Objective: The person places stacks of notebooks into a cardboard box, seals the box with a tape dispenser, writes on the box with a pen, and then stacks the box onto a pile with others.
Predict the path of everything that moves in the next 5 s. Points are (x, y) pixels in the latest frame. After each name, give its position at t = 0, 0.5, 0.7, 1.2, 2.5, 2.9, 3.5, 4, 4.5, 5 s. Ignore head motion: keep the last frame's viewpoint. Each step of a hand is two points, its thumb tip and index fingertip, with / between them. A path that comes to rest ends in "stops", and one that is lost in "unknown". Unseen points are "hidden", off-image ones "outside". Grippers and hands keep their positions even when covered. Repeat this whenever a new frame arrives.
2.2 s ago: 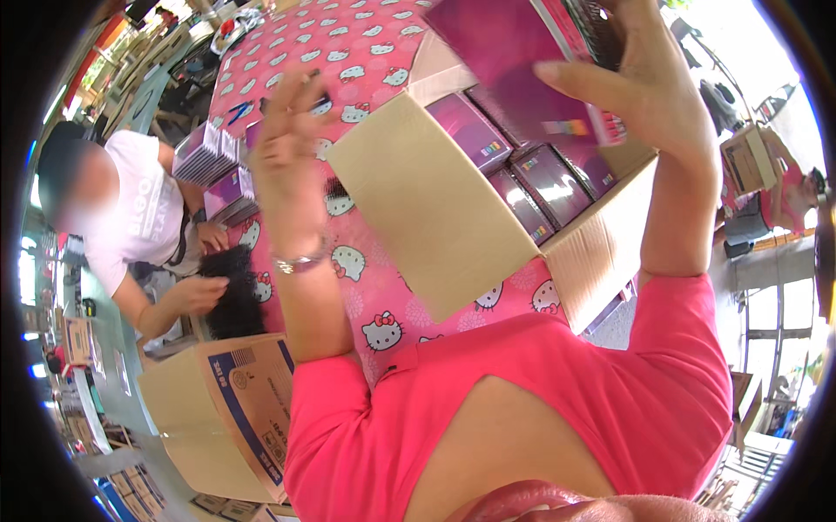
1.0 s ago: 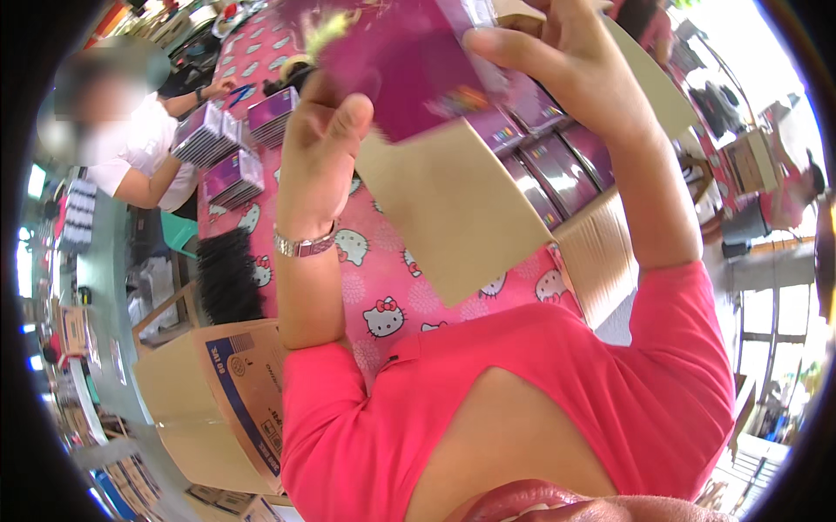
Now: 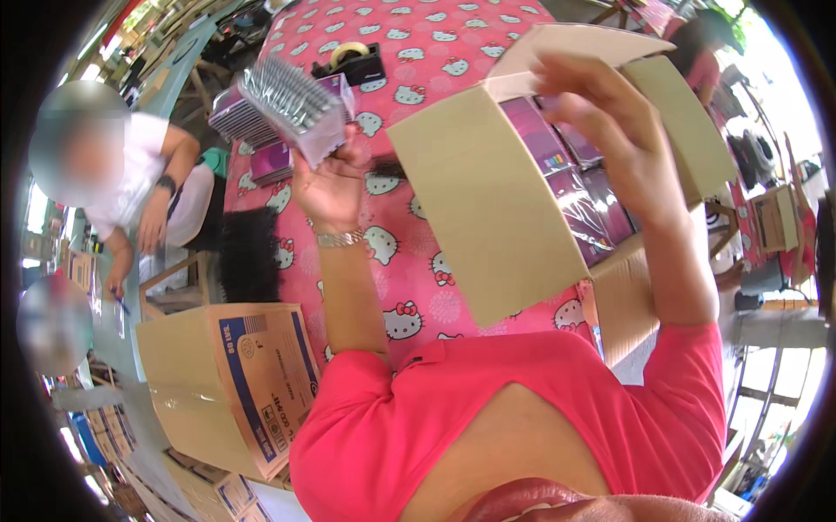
purple notebook stack: (295, 107) (655, 176) (607, 194) (616, 199) stops
purple notebook stack: (272, 163) (279, 159) (266, 167) (310, 31) (647, 172) stops
purple notebook stack: (232, 114) (232, 114) (232, 114) (232, 114) (224, 113) (510, 40) (535, 121) (532, 113) (536, 114) (540, 116)
purple notebook stack: (270, 117) (270, 117) (270, 117) (270, 117) (270, 117) (270, 117) (271, 116) (243, 129) (587, 87) (592, 109)
left hand: (290, 152)/(313, 120) (258, 151)/(267, 161) (266, 153)/(276, 165) (296, 86)/(311, 58) (230, 109)/(233, 114) (393, 117)/(413, 73) (230, 109)/(241, 148) (237, 124)/(243, 126) (498, 86)/(461, 9) (318, 97)/(331, 101)
right hand: (568, 109)/(555, 60) (663, 173)/(663, 147) (625, 203)/(633, 197) (570, 74)/outside (646, 170)/(646, 162) (617, 151)/(678, 49) (548, 127)/(556, 111) (556, 116)/(559, 90) (603, 122)/outside (587, 95)/(600, 79)

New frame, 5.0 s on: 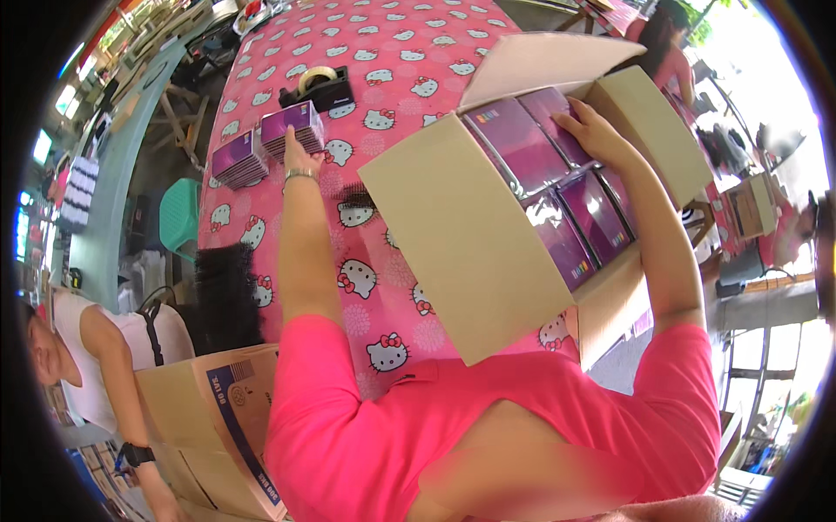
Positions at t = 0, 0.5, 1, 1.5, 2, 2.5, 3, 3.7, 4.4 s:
purple notebook stack: (290, 128) (281, 140) (643, 97) (583, 80) (575, 93) (583, 100) (592, 108) stops
purple notebook stack: hidden hidden (305, 135) (282, 147) (290, 138) (616, 169) (586, 230) (576, 227) (568, 232)
purple notebook stack: (240, 158) (240, 158) (240, 158) (240, 158) (240, 158) (240, 158) (202, 170) (236, 153) (652, 178)
left hand: (276, 132)/(289, 135) (269, 141)/(276, 143) (394, 75)/(340, 27) (268, 136)/(255, 173) (283, 129)/(255, 134) (549, 133)/(506, 21) (217, 159)/(232, 164) (218, 158)/(227, 157) (358, 88)/(342, 73)
right hand: (553, 111)/(564, 92) (598, 81)/(597, 61) (645, 116)/(721, 56) (584, 116)/(608, 74) (573, 99)/(574, 81) (627, 153)/(636, 64) (568, 239)/(570, 164) (594, 173)/(564, 147) (658, 161)/(661, 136)

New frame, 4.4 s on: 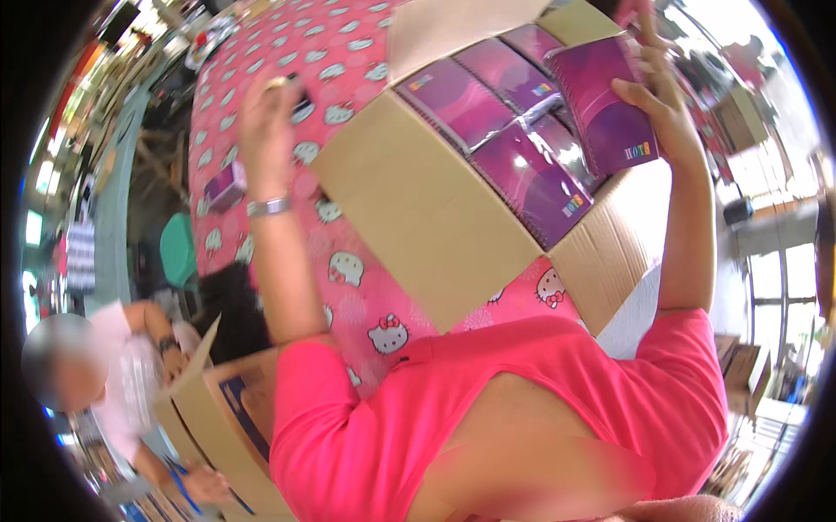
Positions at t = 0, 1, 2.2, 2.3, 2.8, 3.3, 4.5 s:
cardboard box: (483, 170) (483, 170) (522, 151) (502, 149) (504, 139) (529, 163) (443, 349)
purple notebook stack: (604, 104) (564, 138) (564, 138) (564, 138) hidden hidden hidden
purple notebook stack: (225, 187) (167, 172) (661, 156) (661, 156) hidden hidden hidden
left hand: (285, 97)/(273, 86) (186, 185)/(161, 184) (484, 168)/(437, 78) (388, 35)/(357, 2) (414, 22)/outside (441, 115)/(407, 56) (467, 459)/(412, 461)
right hand: (609, 85)/(609, 58) (599, 65)/(566, 50) (649, 82)/(631, 64) (643, 69)/(642, 53) (601, 145)/(610, 105) (693, 112)/(675, 86) (364, 250)/(344, 194)

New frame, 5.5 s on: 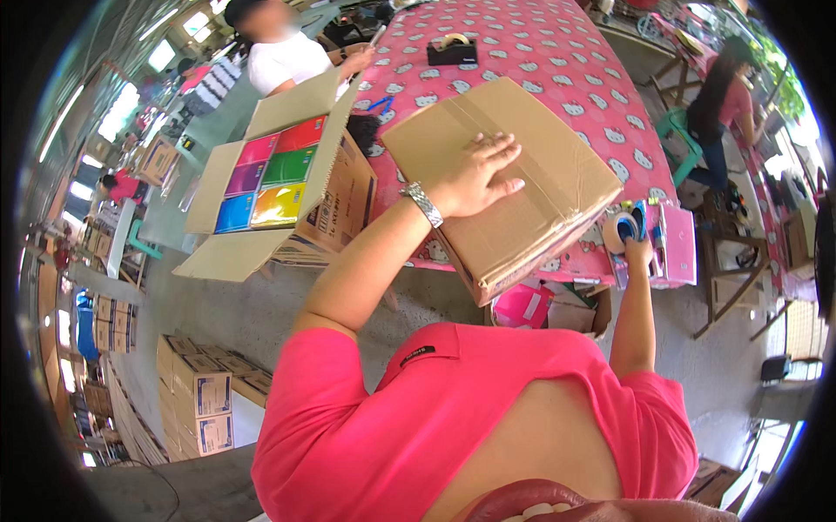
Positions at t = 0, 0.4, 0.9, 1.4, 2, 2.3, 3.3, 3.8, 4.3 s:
cardboard box: (499, 183) (497, 190) (486, 214) (486, 214) (486, 214) (486, 214) (487, 200) (486, 181) (504, 186)
blue packing tape dispenser: (624, 228) (653, 159) (541, 145) (532, 136) (518, 145) (504, 138) (469, 125) (570, 215) (560, 286)
left hand: (519, 185)/(517, 147) (504, 176)/(509, 146) (494, 70)/(513, 93) (486, 106)/(494, 115) (490, 100)/(505, 110) (465, 103)/(486, 111) (400, 123)/(394, 127) (453, 73)/(447, 91) (475, 89)/(481, 115)
right hand: (628, 236)/(638, 237) (649, 168)/(682, 145) (548, 177)/(556, 118) (531, 175)/(542, 118) (520, 190)/(523, 130) (511, 180)/(507, 123) (420, 117)/(438, 100) (554, 209)/(557, 182) (557, 310)/(560, 277)

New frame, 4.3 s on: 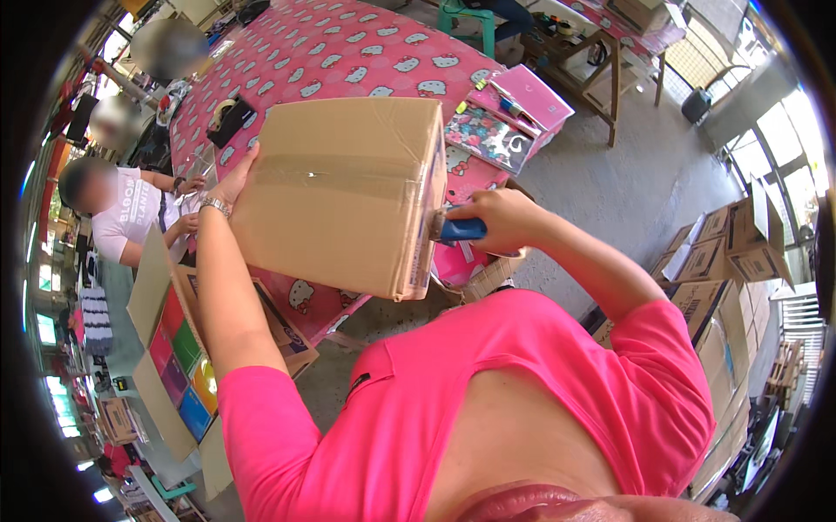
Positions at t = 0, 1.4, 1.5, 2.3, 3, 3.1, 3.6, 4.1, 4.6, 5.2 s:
blue packing tape dispenser: (460, 228) (463, 120) stops
bunch of red and black pens: hidden (527, 51) (464, 52) (341, 215) (336, 211) (338, 209) (335, 211) (334, 203) stops
left hand: (255, 142)/(280, 156) (232, 221)/(228, 229) (233, 227)/(234, 234) (232, 222)/(230, 228) (234, 223)/(230, 232) (233, 220)/(233, 225) (232, 223)/(232, 227) (238, 218)/(228, 229) stops
right hand: (478, 245)/(455, 218) (516, 65)/(526, 68) (448, 73)/(438, 69) (366, 267)/(364, 269) (358, 265)/(360, 259) (359, 263)/(360, 257) (357, 264)/(356, 258) (359, 260)/(362, 250) (355, 259)/(359, 249) (351, 259)/(357, 249)

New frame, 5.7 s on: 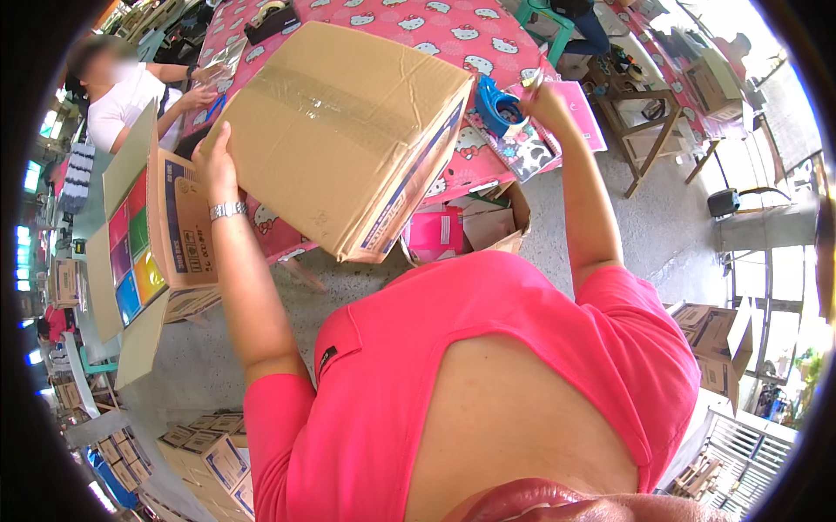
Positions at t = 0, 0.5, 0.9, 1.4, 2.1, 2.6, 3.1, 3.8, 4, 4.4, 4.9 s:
cardboard box: (342, 141) (335, 148) (346, 146) (350, 139) (338, 145) (344, 149) (351, 179) (368, 232) (372, 314) (318, 377) (254, 418)
small blue-handled stamp: (544, 114) (544, 114) (542, 94) (426, 75) (518, 56) (518, 150) hidden hidden hidden hidden hidden
left hand: (223, 124)/(226, 127) (216, 135)/(219, 139) (223, 129)/(226, 133) (228, 128)/(219, 138) (225, 127)/(227, 129) (200, 148)/(198, 148) (217, 260)/(235, 262) (233, 213)/(244, 203) (254, 346)/(258, 331) (284, 450)/(283, 440) (245, 473)/(246, 468)
right hand: (512, 101)/(516, 94) (527, 118)/(531, 120) (536, 112)/(546, 105) (448, 58)/(443, 56) (515, 59)/(522, 64) (517, 156)/(518, 136) (450, 161)/(439, 159) unknown

